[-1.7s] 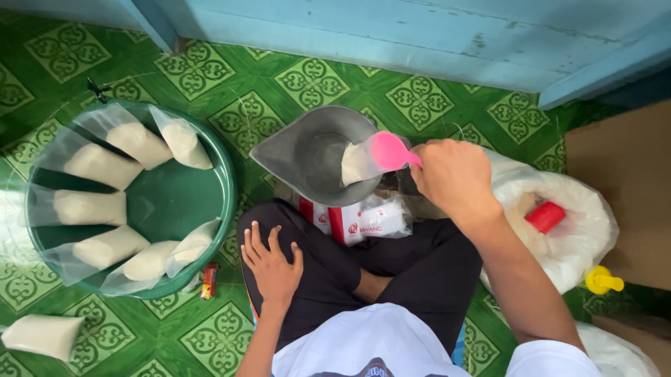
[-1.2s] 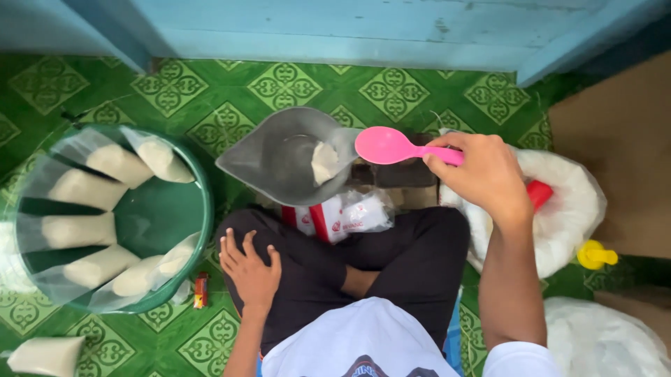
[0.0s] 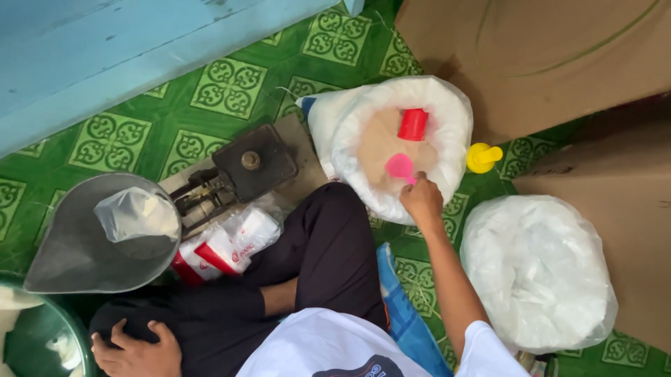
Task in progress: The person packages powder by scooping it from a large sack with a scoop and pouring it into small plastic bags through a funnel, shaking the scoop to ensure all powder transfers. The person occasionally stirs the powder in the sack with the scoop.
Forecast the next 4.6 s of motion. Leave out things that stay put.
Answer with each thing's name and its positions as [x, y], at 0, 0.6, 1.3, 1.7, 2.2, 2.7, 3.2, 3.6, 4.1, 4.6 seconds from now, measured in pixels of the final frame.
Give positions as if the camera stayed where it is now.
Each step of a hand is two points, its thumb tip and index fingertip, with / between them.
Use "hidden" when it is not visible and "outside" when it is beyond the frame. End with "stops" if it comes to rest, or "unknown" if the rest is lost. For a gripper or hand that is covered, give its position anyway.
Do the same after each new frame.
pink plastic scoop: [404, 171] [399, 141] [381, 158] [388, 158] [392, 168] [394, 169] [404, 166] [409, 165] [405, 159] [339, 162]
left hand: [146, 320]/[123, 324] [143, 321]/[123, 327] [145, 322]/[125, 326] [146, 324]/[123, 324] [147, 319]/[127, 324] [147, 321]/[126, 324] [150, 322]/[126, 326] [146, 321]/[125, 328] [147, 324]/[122, 326] [145, 334]/[115, 333]
right hand: [412, 188]/[417, 178] [407, 174]/[408, 151] [390, 174]/[385, 161] [401, 179]/[395, 163] [408, 183]/[406, 179] [411, 185]/[411, 178] [414, 187]/[417, 178] [418, 186]/[420, 176] [426, 181]/[426, 167] [370, 171]/[370, 155]

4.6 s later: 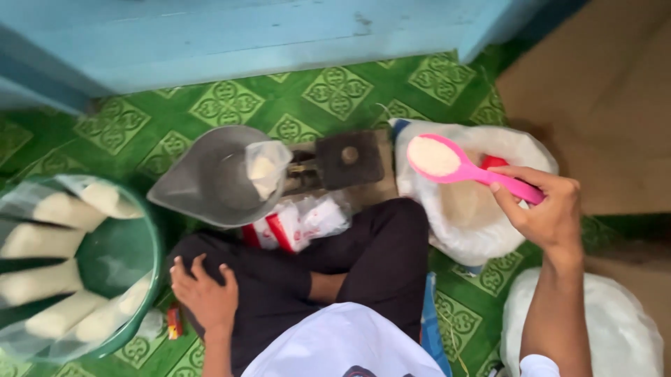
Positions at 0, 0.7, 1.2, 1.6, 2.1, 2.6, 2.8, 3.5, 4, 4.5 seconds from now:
pink plastic scoop: [467, 170] [310, 159] [290, 154] [284, 150] [274, 150] [271, 151] [270, 151] [266, 151] stops
right hand: [496, 184]/[498, 171] [336, 162]/[329, 149] [314, 150]/[310, 141] [308, 147]/[304, 139] [295, 143]/[293, 138] [290, 146]/[292, 137] [289, 146]/[291, 139] [282, 146]/[289, 141] [281, 146]/[288, 141] [277, 147]/[287, 144]

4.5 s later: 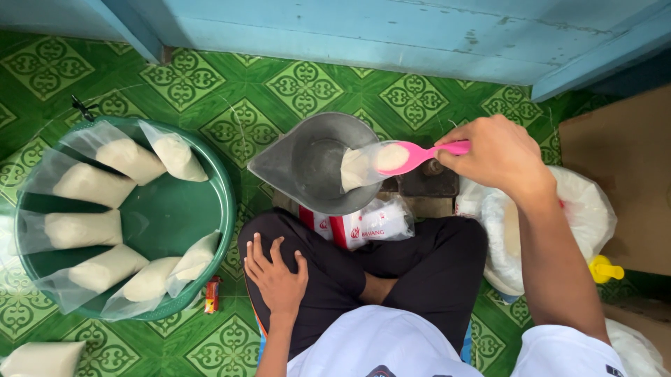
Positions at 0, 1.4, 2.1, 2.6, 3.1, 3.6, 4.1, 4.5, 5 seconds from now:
pink plastic scoop: [417, 155] [409, 158] [565, 203] [555, 251] [524, 238] [523, 247] stops
left hand: [294, 254]/[280, 240] [294, 255]/[280, 240] [295, 256]/[281, 241] [305, 252]/[293, 241] [313, 245]/[295, 240] [302, 251]/[289, 240] [336, 237]/[329, 224] [341, 184]/[336, 164] [333, 169]/[334, 157]
right hand: [445, 154]/[440, 150] [435, 166]/[427, 152] [589, 225]/[587, 214] [562, 272]/[559, 258] [525, 252]/[515, 247] [528, 242]/[588, 235] [501, 204]/[519, 188] [386, 158]/[382, 118] [372, 140]/[367, 143]

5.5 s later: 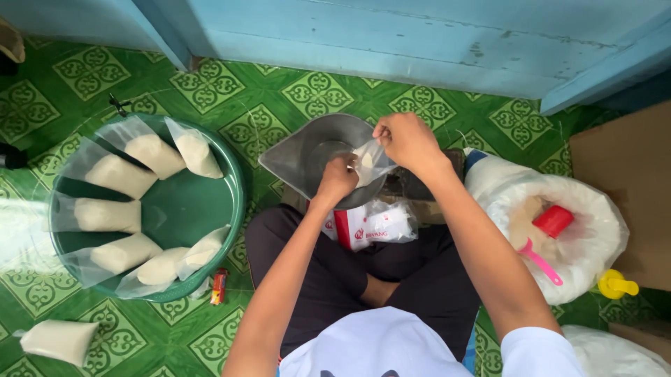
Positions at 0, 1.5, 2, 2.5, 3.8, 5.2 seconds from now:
pink plastic scoop: [538, 260] [538, 260] [538, 260] [538, 260] [532, 251] [529, 238]
left hand: [350, 170]/[356, 159] [347, 167]/[352, 152] [350, 163]/[357, 149] [356, 161]/[358, 139] [486, 272]/[469, 241] [485, 269]/[468, 240]
right hand: [386, 140]/[381, 142] [390, 153]/[391, 128] [382, 148]/[385, 133] [393, 147]/[392, 145] [531, 270]/[528, 267] [547, 285]/[536, 261]

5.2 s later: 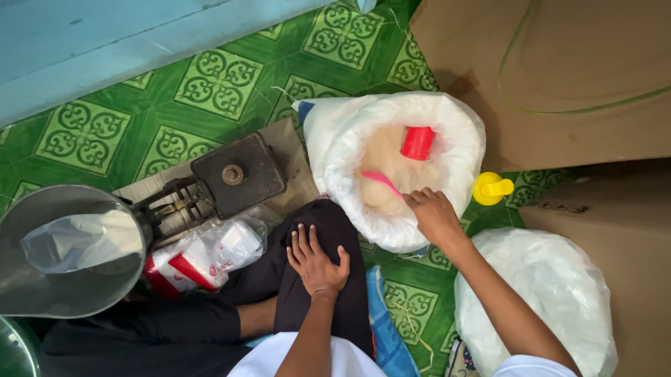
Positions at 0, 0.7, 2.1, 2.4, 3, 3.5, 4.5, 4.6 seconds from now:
pink plastic scoop: [386, 182] [392, 172] [395, 195] [396, 197] [404, 193] [400, 200] [119, 305] [87, 301]
left hand: [342, 249]/[312, 227] [342, 249]/[312, 227] [341, 251]/[311, 228] [341, 250]/[311, 228] [340, 252]/[311, 229] [339, 252]/[310, 230] [272, 329]/[266, 327] [274, 332]/[265, 328]
right hand: [423, 222]/[406, 201] [415, 210]/[405, 190] [413, 217]/[411, 208] [415, 216]/[413, 209] [413, 217]/[417, 205] [416, 225]/[418, 212] [190, 280]/[181, 262] [156, 274]/[150, 260]

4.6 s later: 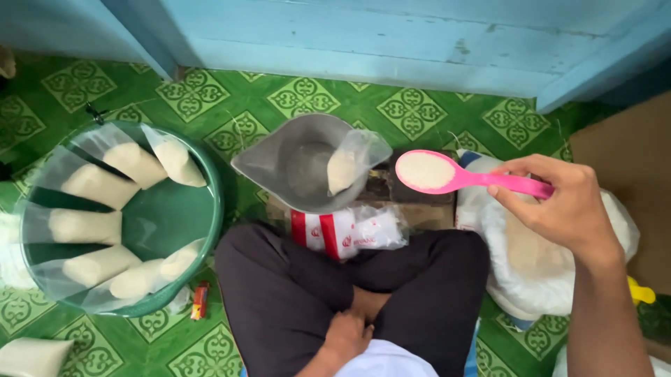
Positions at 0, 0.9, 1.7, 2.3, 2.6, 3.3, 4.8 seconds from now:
pink plastic scoop: [467, 178] [401, 147] [381, 146] [377, 148] [378, 149] [378, 149] [388, 146]
right hand: [492, 188]/[498, 177] [427, 148]/[423, 138] [405, 147]/[399, 138] [398, 150]/[394, 143] [400, 152]/[396, 143] [398, 151]/[398, 144] [409, 148]/[412, 141]

